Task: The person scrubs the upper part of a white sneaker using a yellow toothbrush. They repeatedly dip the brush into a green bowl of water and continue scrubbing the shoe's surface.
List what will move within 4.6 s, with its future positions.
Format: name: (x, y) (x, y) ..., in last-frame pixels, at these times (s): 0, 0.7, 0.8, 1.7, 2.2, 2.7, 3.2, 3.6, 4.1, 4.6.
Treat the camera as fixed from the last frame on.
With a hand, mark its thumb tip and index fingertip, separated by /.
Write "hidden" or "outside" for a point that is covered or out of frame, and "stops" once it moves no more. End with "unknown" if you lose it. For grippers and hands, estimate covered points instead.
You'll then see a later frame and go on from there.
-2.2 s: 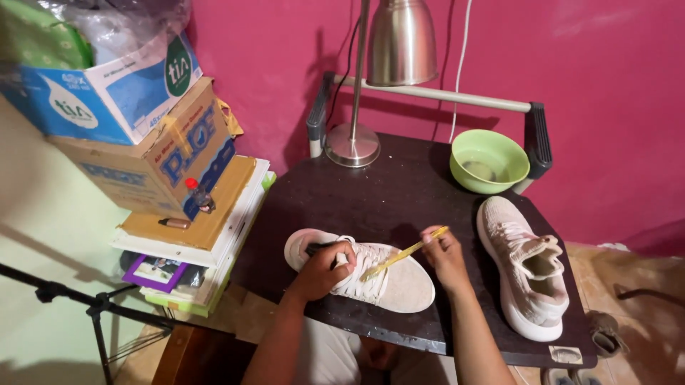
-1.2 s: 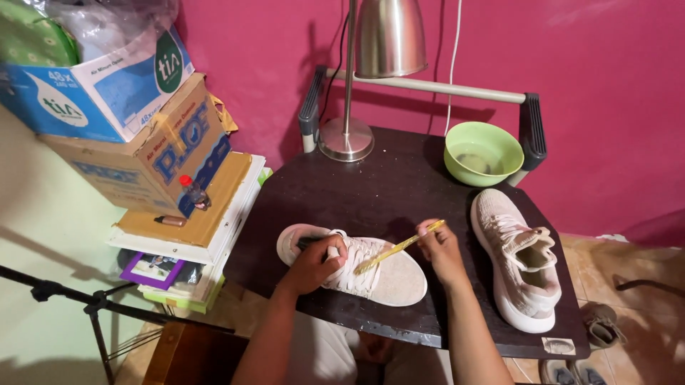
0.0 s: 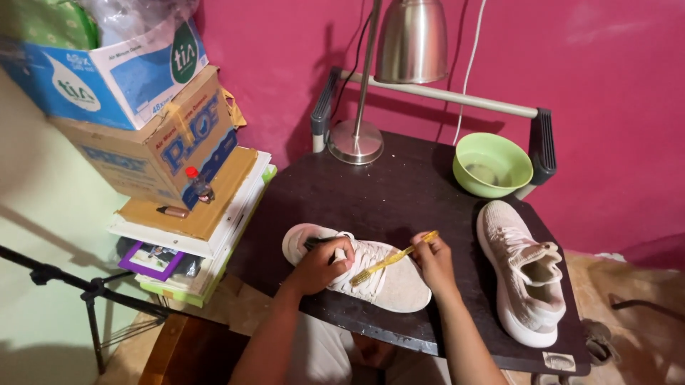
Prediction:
right hand: (416, 237)/(413, 240) (419, 237)/(416, 238) (421, 236)/(418, 237) (423, 239)/(421, 240) (431, 235)/(431, 238) (428, 236)/(427, 237) (419, 241)/(418, 245) (423, 239)/(422, 243) (422, 240)/(421, 244) (417, 238)/(415, 248)

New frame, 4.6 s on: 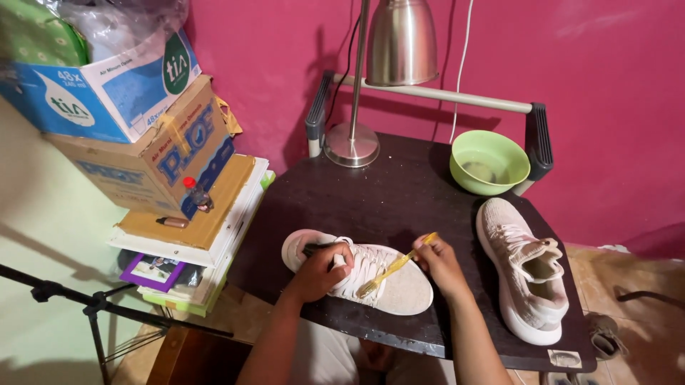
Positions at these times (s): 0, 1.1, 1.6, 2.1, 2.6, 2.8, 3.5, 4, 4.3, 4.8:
right hand: (416, 239)/(414, 248) (430, 236)/(428, 240) (414, 242)/(413, 246) (423, 238)/(422, 240) (418, 242)/(416, 241) (413, 246)/(412, 246) (420, 242)/(420, 243) (430, 238)/(427, 241) (415, 245)/(415, 250) (423, 240)/(422, 244)

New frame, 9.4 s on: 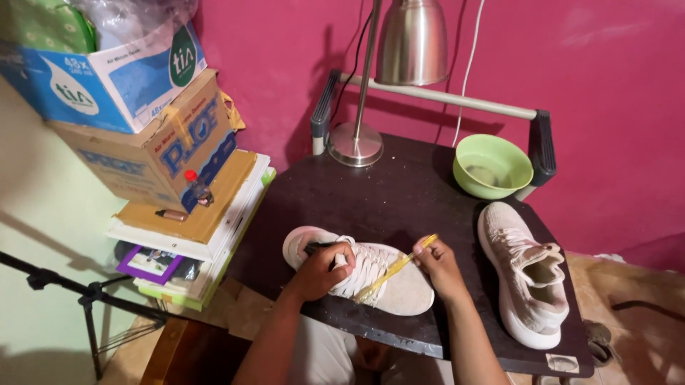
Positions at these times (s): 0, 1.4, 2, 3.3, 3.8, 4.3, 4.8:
yellow toothbrush: (396, 267) (404, 265) (403, 262) (405, 252) (400, 258) (408, 254) (412, 254)
right hand: (414, 244)/(414, 249) (427, 241)/(424, 245) (427, 238)/(423, 242) (425, 230)/(423, 235) (417, 235)/(415, 241) (427, 230)/(426, 235) (432, 229)/(431, 234)

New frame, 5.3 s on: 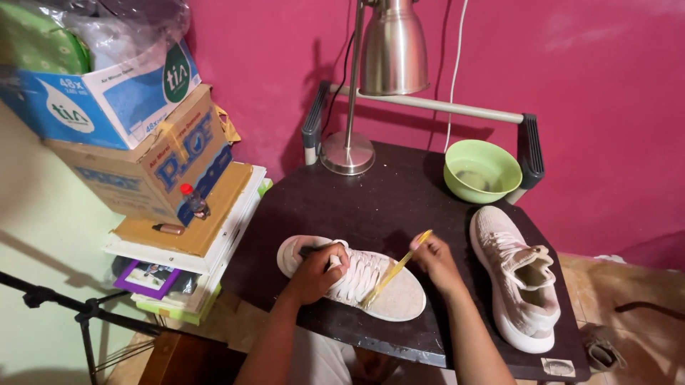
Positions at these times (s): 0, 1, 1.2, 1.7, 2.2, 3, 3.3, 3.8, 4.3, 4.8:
right hand: (412, 241)/(412, 246) (423, 234)/(421, 237) (424, 235)/(423, 233) (422, 238)/(424, 228) (426, 235)/(429, 227) (421, 238)/(423, 232) (418, 241)/(421, 236) (420, 241)/(423, 236) (414, 244)/(418, 239) (421, 240)/(423, 236)

